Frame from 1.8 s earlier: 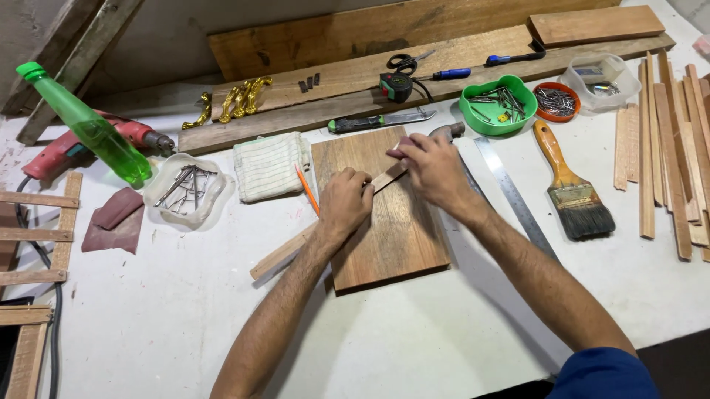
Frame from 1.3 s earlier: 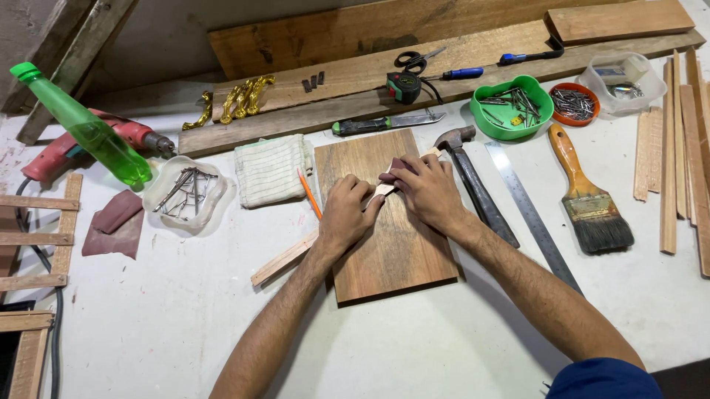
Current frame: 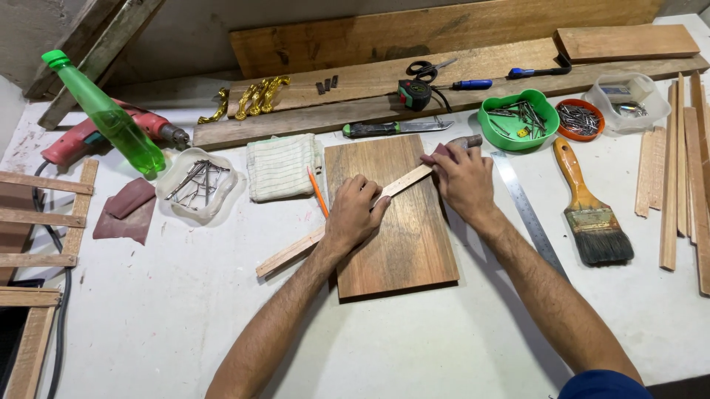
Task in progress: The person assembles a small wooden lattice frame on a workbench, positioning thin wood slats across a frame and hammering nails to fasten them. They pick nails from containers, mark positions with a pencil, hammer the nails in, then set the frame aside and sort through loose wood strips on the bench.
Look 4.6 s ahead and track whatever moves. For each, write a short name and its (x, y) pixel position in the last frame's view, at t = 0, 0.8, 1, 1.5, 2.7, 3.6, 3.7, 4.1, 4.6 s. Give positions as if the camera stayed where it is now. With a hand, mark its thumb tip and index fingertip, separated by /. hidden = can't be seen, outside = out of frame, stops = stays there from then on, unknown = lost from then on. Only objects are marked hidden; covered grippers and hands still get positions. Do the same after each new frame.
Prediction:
thin pale wooden slat: (349, 214) (346, 227) (345, 226) (328, 246) (325, 226) (353, 188) (359, 185) (359, 181) (361, 199)
folded maroon sandpaper: (442, 155) (376, 168) (392, 148) (386, 156) (391, 146) (365, 172) (373, 163) (392, 130) (381, 172)
left hand: (389, 199)/(378, 195) (369, 201)/(356, 196) (369, 201)/(357, 198) (342, 254)/(327, 217) (319, 242)/(310, 237) (336, 216)/(330, 226) (337, 216)/(332, 224) (336, 218)/(330, 221) (323, 226)/(316, 219)
right hand: (435, 170)/(434, 157) (372, 184)/(369, 173) (388, 161)/(386, 151) (385, 171)/(383, 159) (390, 155)/(392, 148) (368, 189)/(362, 177) (374, 178)/(363, 170) (392, 139)/(389, 131) (374, 204)/(357, 179)

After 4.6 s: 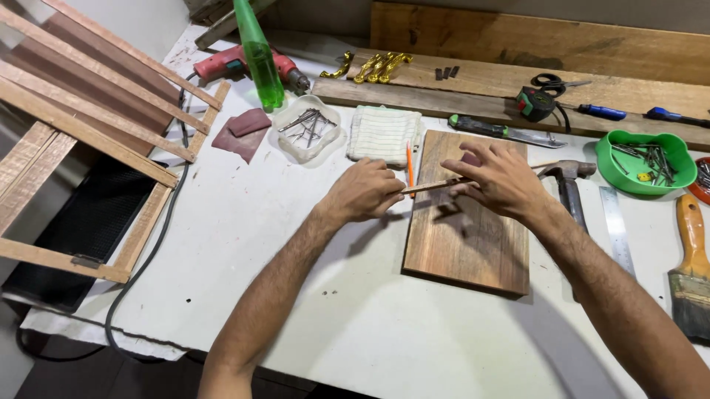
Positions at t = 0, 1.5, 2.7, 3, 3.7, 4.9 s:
thin pale wooden slat: (444, 184) (432, 193) (319, 178) (256, 205) (252, 208) hidden
folded maroon sandpaper: (470, 164) (446, 183) (343, 162) (280, 190) (291, 195) (465, 192)
left hand: (401, 198)/(395, 191) (425, 197)/(429, 182) (311, 233)/(301, 206) (255, 254)/(241, 230) (254, 251)/(243, 230) (574, 206)/(580, 187)
right hand: (454, 192)/(445, 164) (445, 194)/(440, 182) (334, 176)/(330, 163) (273, 205)/(261, 193) (283, 209)/(271, 191) (559, 215)/(574, 182)

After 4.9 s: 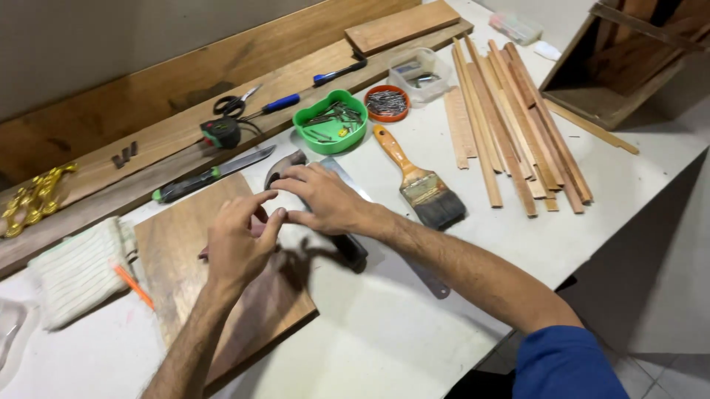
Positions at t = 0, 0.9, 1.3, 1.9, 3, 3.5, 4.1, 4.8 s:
left hand: (280, 212)/(273, 195) (524, 173)/(532, 145) (523, 180)/(521, 148) (520, 182)/(521, 149) (506, 176)/(533, 148) (513, 176)/(543, 144) (508, 177)/(527, 146) (523, 183)/(523, 146)
right hand: (284, 223)/(273, 190) (535, 151)/(533, 138) (540, 151)/(535, 132) (548, 142)/(551, 119) (538, 155)/(544, 147) (547, 154)/(551, 150) (546, 153)/(550, 141) (534, 163)/(540, 148)

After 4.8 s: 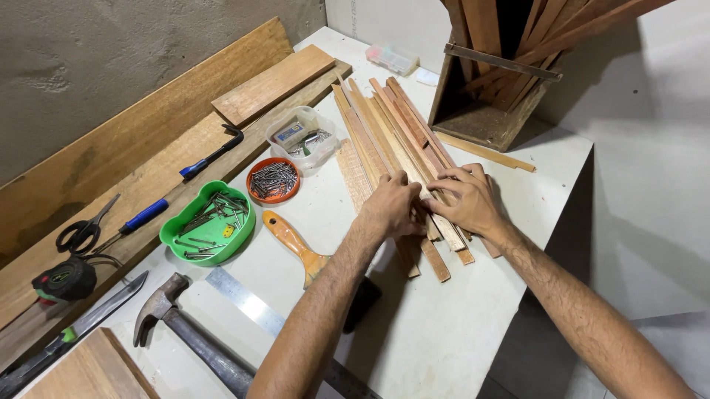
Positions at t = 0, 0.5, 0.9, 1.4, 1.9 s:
long light wooden strip: (417, 176) (417, 176) (417, 176) (417, 176) (345, 142)
left hand: (423, 236)/(415, 193) (418, 238)/(416, 195) (415, 241)/(421, 194) (418, 240)/(421, 194) (362, 217)/(374, 180)
right hand: (431, 207)/(433, 189) (434, 199)/(440, 186) (441, 193)/(443, 186) (449, 183)/(452, 182) (407, 219)/(410, 217)

